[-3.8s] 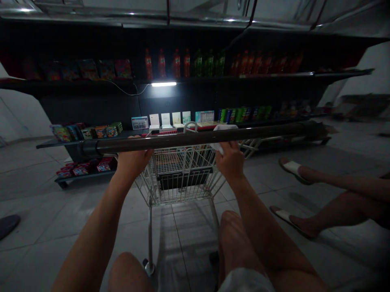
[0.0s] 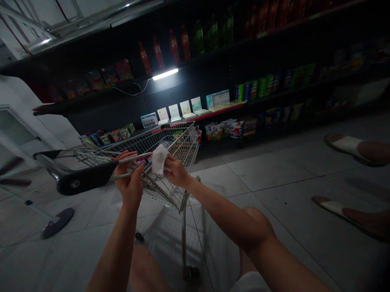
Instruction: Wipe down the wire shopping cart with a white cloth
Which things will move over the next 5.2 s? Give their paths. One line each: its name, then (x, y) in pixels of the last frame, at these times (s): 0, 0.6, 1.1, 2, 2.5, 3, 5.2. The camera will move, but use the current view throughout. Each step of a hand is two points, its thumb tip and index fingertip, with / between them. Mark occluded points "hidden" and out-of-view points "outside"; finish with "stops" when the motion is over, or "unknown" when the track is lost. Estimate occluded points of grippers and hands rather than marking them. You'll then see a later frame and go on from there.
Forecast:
wire shopping cart: (157, 172) (152, 166) (151, 169) (149, 174) (148, 178) (148, 178) (156, 176)
white cloth: (160, 159) (167, 143) (131, 171) (180, 171) (158, 169) (148, 175) hidden
left hand: (137, 164)/(137, 158) (119, 172)/(120, 166) unknown
right hand: (164, 168)/(155, 160) (170, 149)/(166, 144) (138, 180)/(130, 171) (183, 183)/(178, 176) (159, 181)/(154, 175) (148, 194)/(142, 188) unknown

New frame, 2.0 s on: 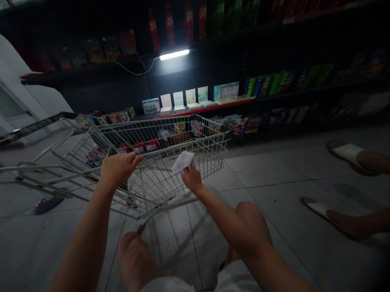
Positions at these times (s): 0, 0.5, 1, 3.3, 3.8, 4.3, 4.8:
wire shopping cart: (152, 161) (151, 165) (152, 165) (160, 164) (151, 161) (161, 159) (160, 161)
white cloth: (183, 161) (160, 157) (150, 162) hidden (185, 181) (192, 179) (188, 159)
left hand: (142, 157)/(133, 163) (144, 154)/(138, 158) (147, 151)/(143, 156) (154, 153)/(142, 161) (184, 141)/(174, 143) (179, 146)/(170, 147) (174, 151)/(165, 150)
right hand: (184, 174)/(180, 166) (161, 170)/(156, 162) (149, 182)/(142, 174) unknown

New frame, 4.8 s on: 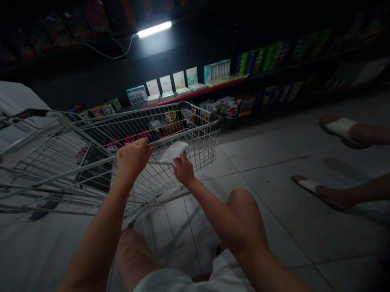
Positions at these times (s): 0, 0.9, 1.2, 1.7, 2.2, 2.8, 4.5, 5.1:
wire shopping cart: (139, 160) (130, 165) (129, 163) (128, 165) (129, 164) (131, 160) (129, 161) (124, 168)
white cloth: (174, 152) (193, 171) (194, 148) (202, 160) (205, 146) (215, 145) hidden (212, 152)
left hand: (153, 146)/(144, 147) (150, 148)/(142, 148) (148, 150)/(139, 149) (147, 150)/(138, 150) (147, 151)/(136, 151) (147, 151)/(135, 154) (146, 150)/(135, 152) (140, 155)/(129, 157)
right hand: (176, 165)/(172, 156) (196, 178)/(191, 166) (198, 154)/(192, 146) (204, 164)/(197, 164) (196, 147)/(200, 141) (214, 151)/(218, 136) unknown

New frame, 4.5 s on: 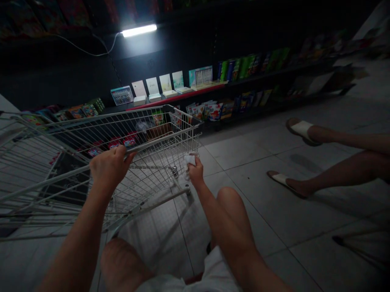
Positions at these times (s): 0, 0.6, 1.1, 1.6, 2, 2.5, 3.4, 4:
wire shopping cart: (115, 166) (109, 174) (110, 171) (108, 171) (109, 173) (109, 178) (97, 182) (120, 184)
white cloth: hidden (199, 154) (196, 156) (201, 128) (158, 143) (124, 160) (135, 153) (159, 152)
left hand: (133, 154)/(122, 157) (128, 160)/(115, 162) (128, 158)/(116, 161) (126, 160)/(113, 163) (125, 160)/(114, 162) (120, 164)/(117, 161) (67, 186)/(51, 200) (87, 186)/(76, 195)

